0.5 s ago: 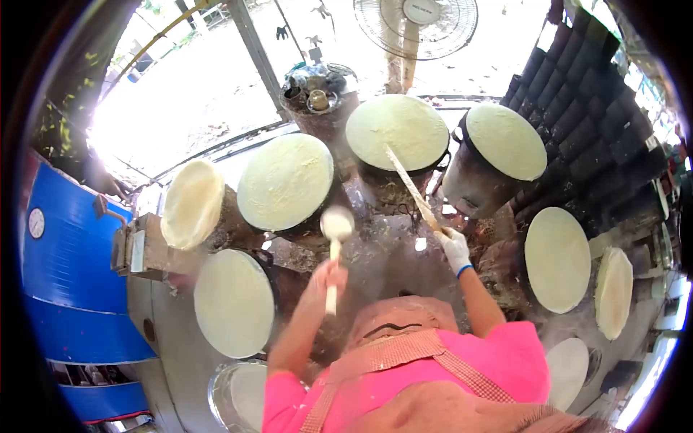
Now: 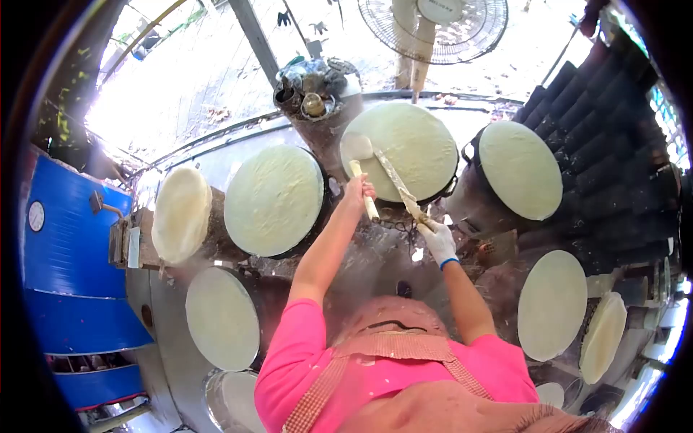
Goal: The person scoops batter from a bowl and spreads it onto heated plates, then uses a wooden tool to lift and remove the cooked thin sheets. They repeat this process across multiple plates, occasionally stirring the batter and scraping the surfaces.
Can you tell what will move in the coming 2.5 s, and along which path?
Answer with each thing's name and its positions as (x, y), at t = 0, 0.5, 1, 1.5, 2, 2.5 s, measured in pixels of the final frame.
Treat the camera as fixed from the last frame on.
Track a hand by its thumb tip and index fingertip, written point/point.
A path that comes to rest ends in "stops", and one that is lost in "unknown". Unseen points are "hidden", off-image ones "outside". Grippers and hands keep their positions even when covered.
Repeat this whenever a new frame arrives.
ladle with a pale wooden handle: (360, 171) (326, 180) (325, 263) (436, 358) (470, 364) (424, 353)
long flat wooden spatula: (401, 188) (406, 187) (367, 225) (539, 391) (512, 375) (505, 314)
left hand: (365, 173)/(362, 180) (324, 187)/(328, 190) (318, 274)/(324, 275) (421, 361)/(437, 365) (458, 367)/(470, 371) (412, 359)/(425, 363)
right hand: (423, 226)/(426, 220) (417, 226)/(423, 223) (399, 262)/(402, 251) (510, 415)/(509, 417) (497, 412)/(507, 411) (538, 343)/(541, 338)

